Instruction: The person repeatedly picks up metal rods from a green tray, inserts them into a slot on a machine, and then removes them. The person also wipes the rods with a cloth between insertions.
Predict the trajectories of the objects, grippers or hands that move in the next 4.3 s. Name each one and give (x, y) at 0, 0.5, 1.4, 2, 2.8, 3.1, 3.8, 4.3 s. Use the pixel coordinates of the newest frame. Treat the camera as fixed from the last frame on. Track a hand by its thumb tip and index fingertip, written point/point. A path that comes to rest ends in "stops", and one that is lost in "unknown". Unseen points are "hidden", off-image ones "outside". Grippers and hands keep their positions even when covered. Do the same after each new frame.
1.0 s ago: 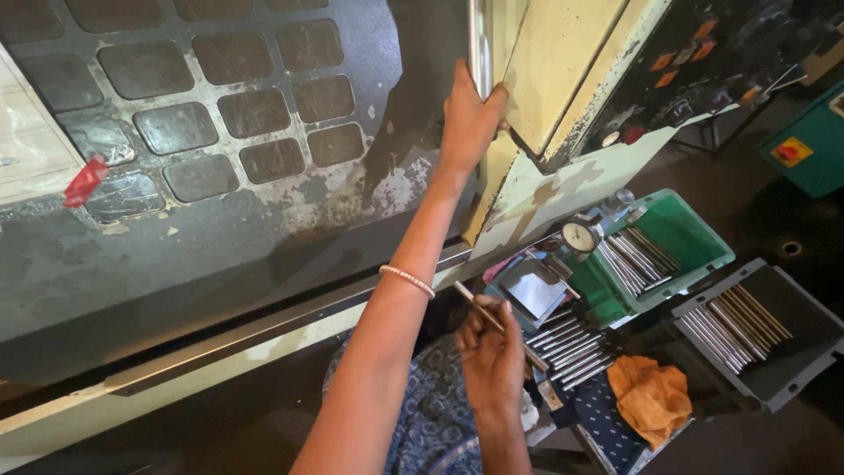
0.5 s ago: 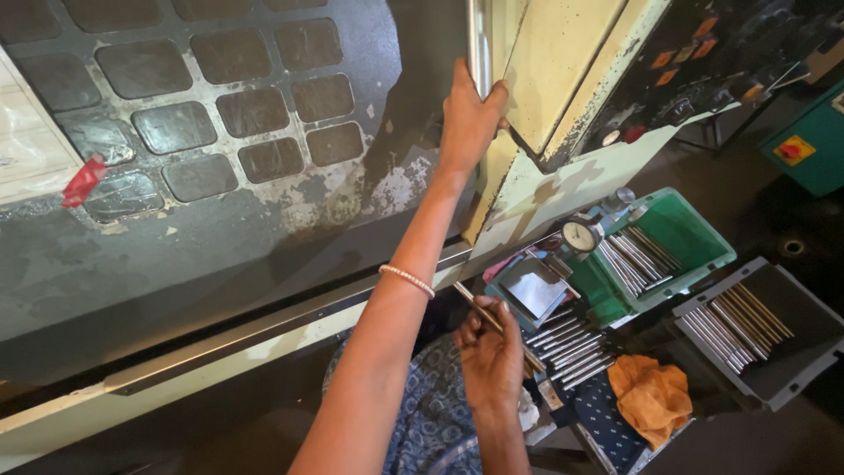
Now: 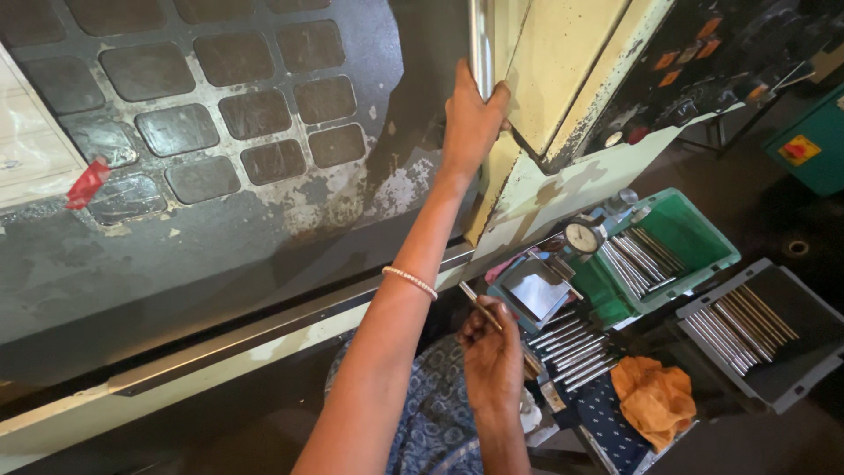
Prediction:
shiny metal rod: (501, 327) (499, 327) (501, 326) (502, 325) (504, 322) (502, 314) (521, 303) (549, 349)
right hand: (506, 308)/(482, 303) (503, 308)/(479, 303) (505, 306)/(481, 301) (506, 305)/(481, 300) (508, 306)/(487, 295) (492, 296)/(480, 288) (534, 287)/(528, 305) (545, 298)/(563, 342)

